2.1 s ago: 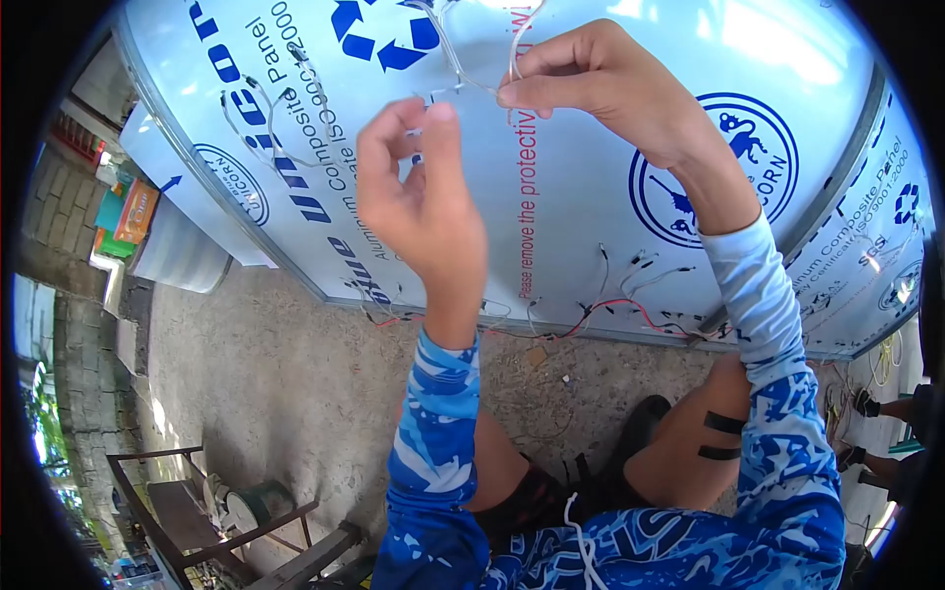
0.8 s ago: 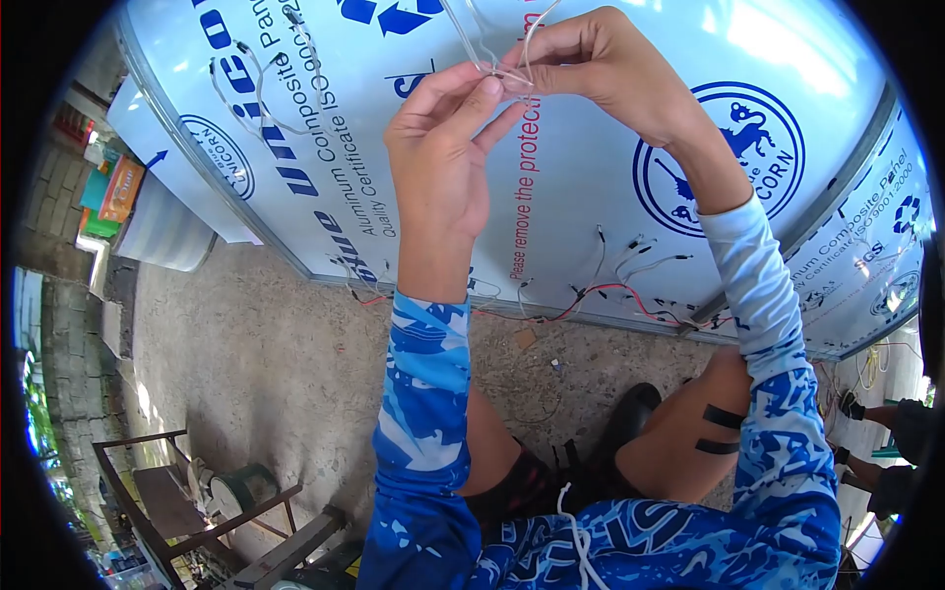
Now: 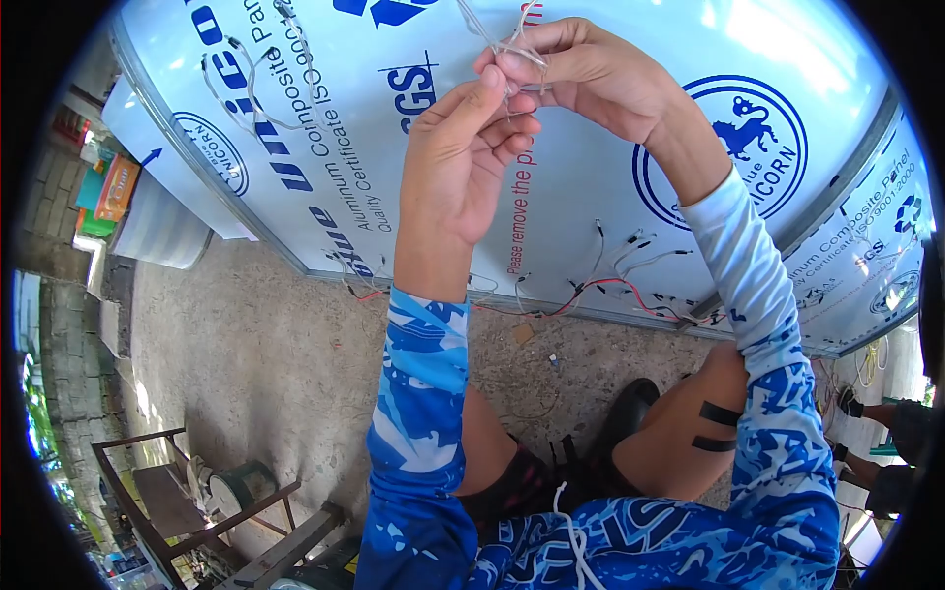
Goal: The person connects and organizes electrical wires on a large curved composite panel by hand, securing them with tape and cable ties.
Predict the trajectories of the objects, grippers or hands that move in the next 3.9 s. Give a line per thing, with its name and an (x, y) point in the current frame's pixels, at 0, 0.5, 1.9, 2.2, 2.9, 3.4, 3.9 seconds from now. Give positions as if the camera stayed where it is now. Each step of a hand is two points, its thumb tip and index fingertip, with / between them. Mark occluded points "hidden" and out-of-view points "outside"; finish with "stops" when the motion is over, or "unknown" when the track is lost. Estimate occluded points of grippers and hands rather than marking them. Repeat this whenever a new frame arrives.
white wires with stripped ends: (506, 49) (492, 30) (485, 40) (508, 36) (475, 46) (481, 26) (480, 26)
left hand: (485, 71)/(507, 70) (449, 74)/(479, 66) (493, 68)/(506, 68) (498, 68)/(525, 76) (482, 82)/(471, 82) (447, 72)/(499, 66) (458, 69)/(494, 70)
right hand: (502, 58)/(480, 71) (499, 24)/(471, 39) (509, 49)/(485, 65) (509, 58)/(493, 68) (473, 66)/(457, 71) (488, 39)/(464, 66) (486, 34)/(473, 57)

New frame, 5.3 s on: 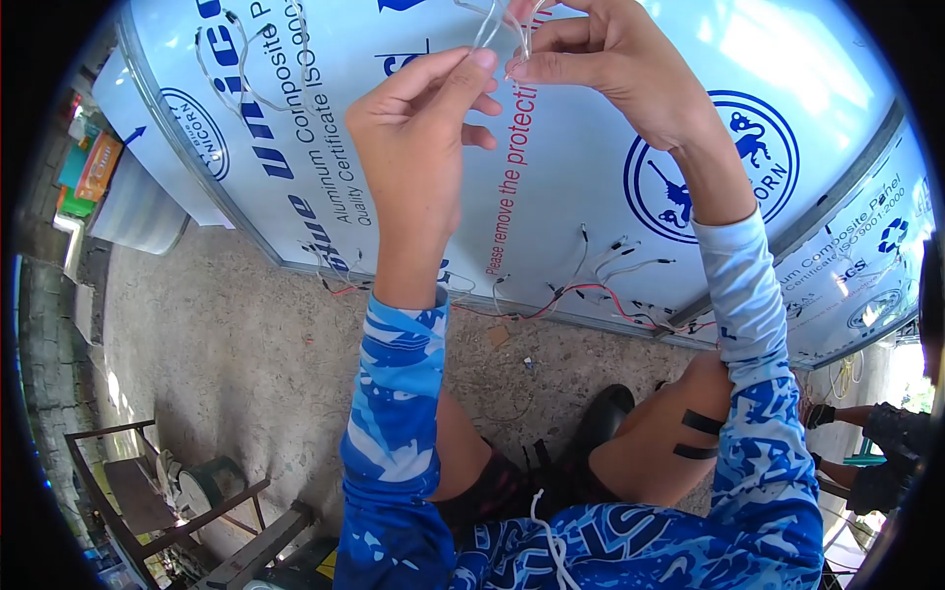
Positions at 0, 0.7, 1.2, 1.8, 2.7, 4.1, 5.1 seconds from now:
white wires with stripped ends: (499, 22) (516, 23) (523, 43) (536, 47) (525, 52) (506, 53) hidden
left hand: (489, 58)/(490, 52) (484, 55)/(493, 44) (511, 66)/(520, 66) (512, 62)/(535, 67) (492, 60)/(500, 59) (447, 55)/(500, 68) (534, 69)/(519, 56)
right hand: (522, 61)/(509, 48) (544, 37)/(526, 24) (527, 53)/(514, 49) (534, 44)/(521, 44) (529, 38)/(513, 37) (514, 33)/(498, 43) (502, 5)/(500, 30)

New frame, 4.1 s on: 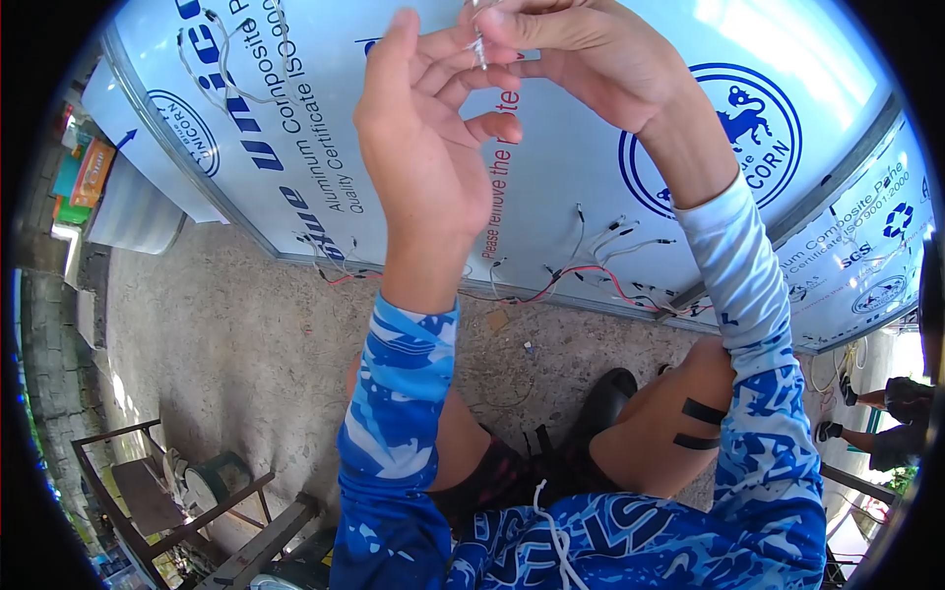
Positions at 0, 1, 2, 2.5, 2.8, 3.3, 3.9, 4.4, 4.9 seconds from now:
white wires with stripped ends: (478, 24) hidden outside outside outside outside outside (478, 12) (469, 9)
left hand: (413, 29)/(472, 40) (506, 36)/(488, 23) (464, 34)/(461, 23) (482, 31)/(507, 31) (498, 38)/(465, 3) (449, 31)/(489, 39) (484, 15)/(471, 24) (438, 21)/(471, 20) (448, 34)/(478, 30)
right hand: (485, 3)/(470, 14) outside/(473, 2) outside/(463, 9) outside/(472, 17) outside outside outside (520, 27)/(490, 12) outside/(471, 2)

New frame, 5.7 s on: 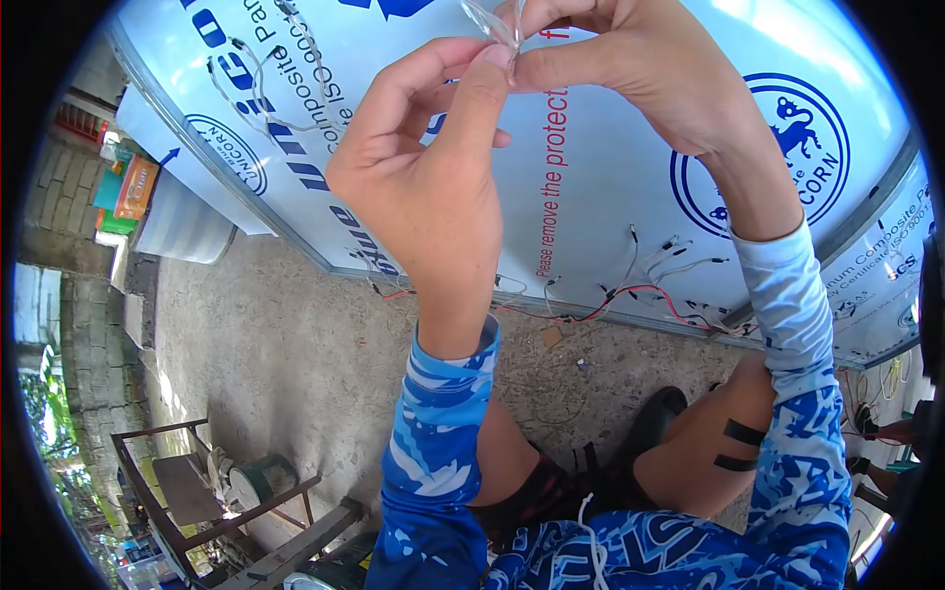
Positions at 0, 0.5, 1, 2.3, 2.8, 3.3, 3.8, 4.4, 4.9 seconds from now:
white wires with stripped ends: (505, 31) (496, 34) (489, 28) (461, 16) (473, 10) (467, 15) (520, 8) outside outside
left hand: (496, 51)/(477, 39) (482, 58)/(466, 50) (521, 75)/(484, 43) (493, 71)/(461, 61) (453, 62)/(486, 53) (469, 74)/(449, 59) (512, 59)/(561, 50) (520, 52)/(473, 33) (511, 56)/(494, 50)
right hand: (510, 70)/(499, 61) (515, 20)/(497, 41) (502, 12)/(492, 32) (485, 9)/(466, 36) outside/(459, 18) outside/(467, 20) (535, 13)/(497, 37) outside/(490, 13) outside/(472, 19)

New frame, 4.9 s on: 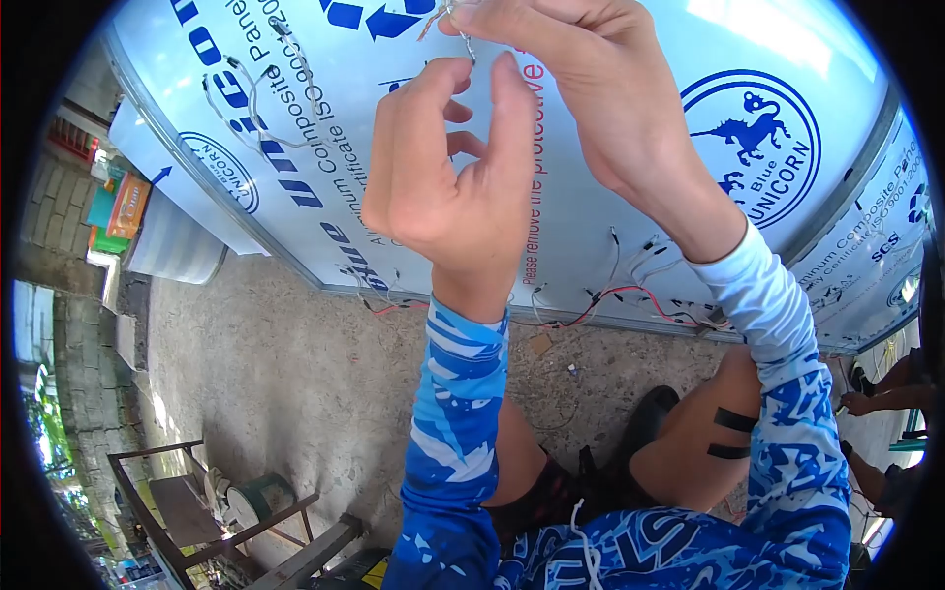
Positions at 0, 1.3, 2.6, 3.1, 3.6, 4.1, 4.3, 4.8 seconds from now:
white wires with stripped ends: (450, 15) (457, 23) (449, 16) (444, 23) (464, 31) (474, 21) (483, 39) (465, 32)
left hand: (488, 73)/(472, 68) (478, 69)/(458, 52) (476, 67)/(442, 57) (465, 67)/(441, 54) (447, 67)/(487, 65) (482, 76)/(436, 53) (486, 73)/(442, 62) (484, 69)/(457, 62)
right hand: (466, 17)/(453, 41) (476, 7)/(457, 36) (464, 13)/(443, 40) (460, 18)/(440, 47) (485, 11)/(457, 39) (507, 2)/(472, 33) (508, 18)/(472, 56) (495, 19)/(484, 65)

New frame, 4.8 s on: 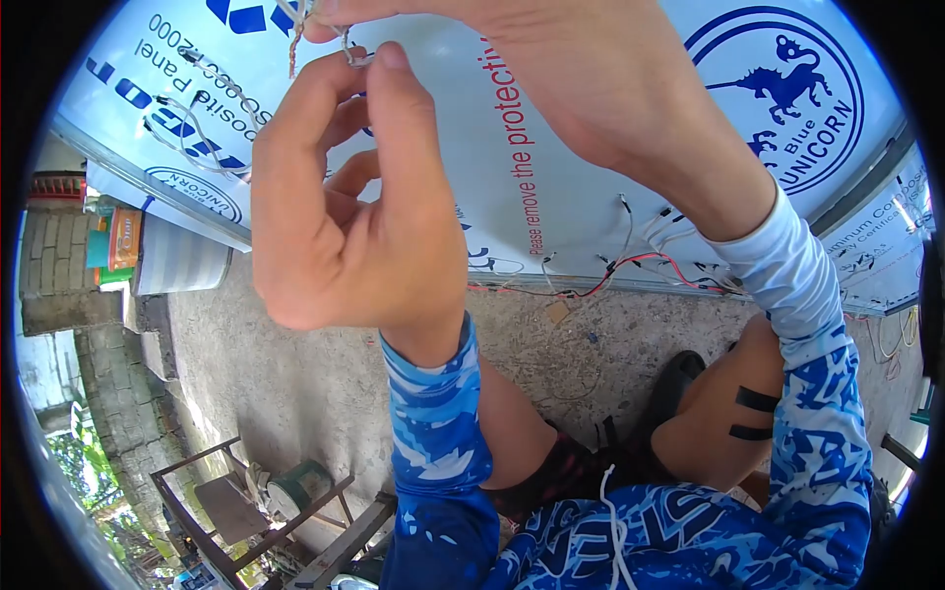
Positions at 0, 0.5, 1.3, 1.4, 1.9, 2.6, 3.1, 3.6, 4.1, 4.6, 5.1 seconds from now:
white wires with stripped ends: (314, 21) outside outside outside hidden hidden hidden hidden hidden hidden hidden
roll of black electrical tape: hidden hidden hidden (744, 349) (744, 349) (744, 349) (744, 349) (748, 334) (793, 314) (857, 281) hidden
left hand: (372, 56)/(335, 58) (258, 116)/(283, 102) (376, 32)/(318, 48) (389, 25)/(330, 47) (415, 13)/outside (594, 167)/(580, 166) (685, 322)/(675, 316) (752, 347)/(757, 339) (756, 329)/(758, 322) (862, 290)/(863, 279) unknown
right hand: outside/(354, 57) outside/(324, 22) (358, 44)/(384, 54) (368, 43)/(413, 52) outside (825, 267)/(809, 252) (821, 355)/(816, 352) (840, 380)/(845, 388) (846, 379)/(848, 389) (833, 376)/(841, 392) (820, 376)/(830, 392)

